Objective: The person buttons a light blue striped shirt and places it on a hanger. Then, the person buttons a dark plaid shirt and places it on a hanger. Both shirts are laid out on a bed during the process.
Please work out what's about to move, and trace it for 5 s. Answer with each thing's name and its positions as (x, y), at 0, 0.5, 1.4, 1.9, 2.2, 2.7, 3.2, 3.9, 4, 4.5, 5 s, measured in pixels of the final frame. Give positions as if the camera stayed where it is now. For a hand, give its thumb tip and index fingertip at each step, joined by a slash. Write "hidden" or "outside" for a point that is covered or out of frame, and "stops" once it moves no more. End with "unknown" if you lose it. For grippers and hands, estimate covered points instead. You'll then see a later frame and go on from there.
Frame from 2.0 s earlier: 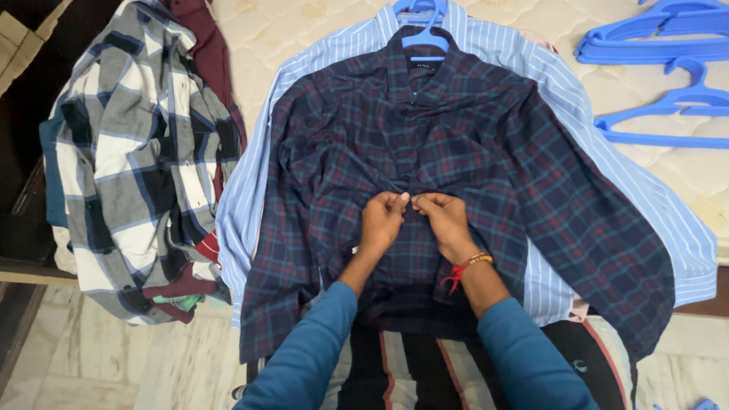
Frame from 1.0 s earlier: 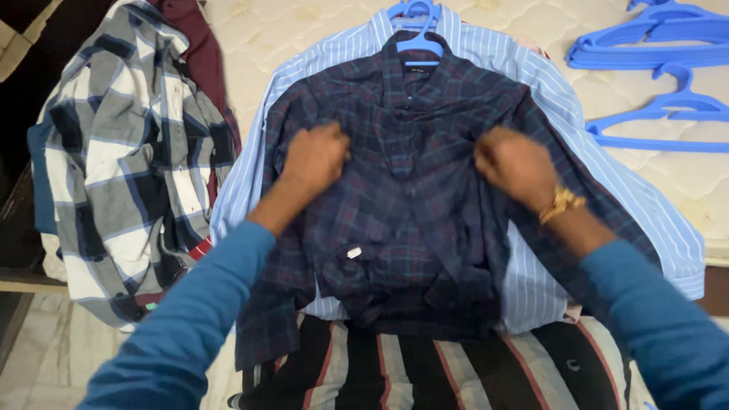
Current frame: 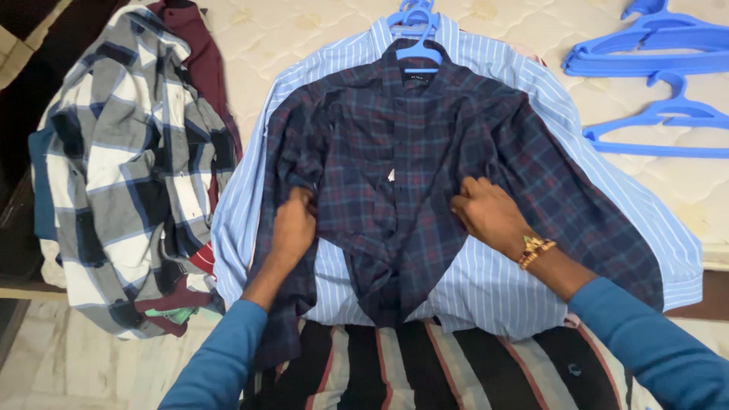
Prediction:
left hand: (305, 198)/(307, 187) (350, 224)/(341, 209) (276, 249)/(269, 250) (346, 218)/(335, 217) (383, 221)/(368, 206) (394, 229)/(395, 220) (404, 191)/(395, 184) (402, 193)/(402, 196) (402, 200)/(402, 201) (392, 199)/(374, 198) (399, 176)/(394, 170)
right hand: (456, 213)/(454, 210) (422, 230)/(417, 217) (556, 265)/(568, 260) (446, 218)/(435, 201) (391, 210)/(405, 196) (447, 189)/(444, 179) (430, 195)/(431, 189) (413, 187)/(417, 189) (414, 188)/(419, 189) (426, 211)/(435, 205) (406, 178)/(414, 165)

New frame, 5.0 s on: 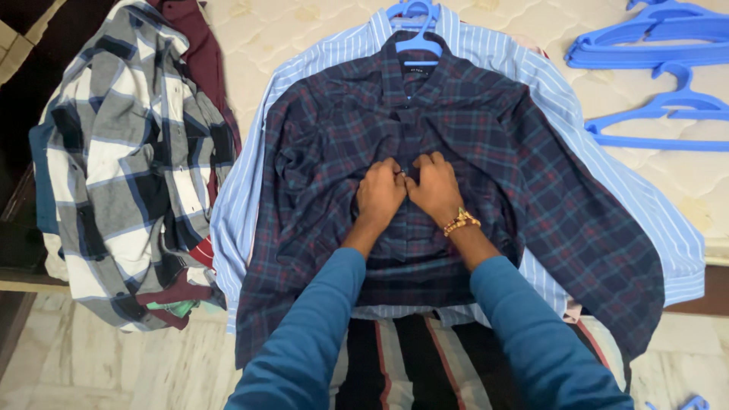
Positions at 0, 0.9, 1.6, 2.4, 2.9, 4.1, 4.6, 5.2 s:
left hand: (401, 176)/(395, 170) (405, 171)/(405, 174) (401, 173)/(405, 174) (402, 170)/(402, 177) (399, 172)/(396, 178) (404, 183)/(400, 178) (399, 219)/(388, 204) (408, 196)/(397, 195)
right hand: (408, 177)/(416, 164) (417, 168)/(414, 166) (415, 172)/(411, 173) (411, 175)/(409, 176) (402, 184)/(410, 180) (422, 159)/(420, 158) (421, 219)/(431, 205) (431, 203)/(438, 195)

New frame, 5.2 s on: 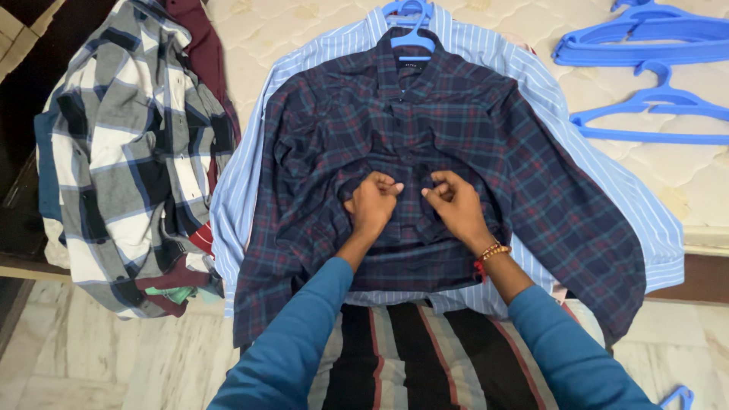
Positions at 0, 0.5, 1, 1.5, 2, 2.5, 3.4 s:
left hand: (403, 185)/(392, 183) (392, 185)/(389, 180) (402, 181)/(395, 187) (407, 185)/(402, 188) (406, 182)/(406, 186) (403, 182)/(398, 188) (375, 176)/(367, 175)
right hand: (424, 191)/(431, 184) (419, 186)/(425, 184) (412, 190)/(419, 191) (416, 186)/(414, 182) (415, 188)/(413, 187) (404, 191)/(411, 189) (438, 187)/(439, 192)

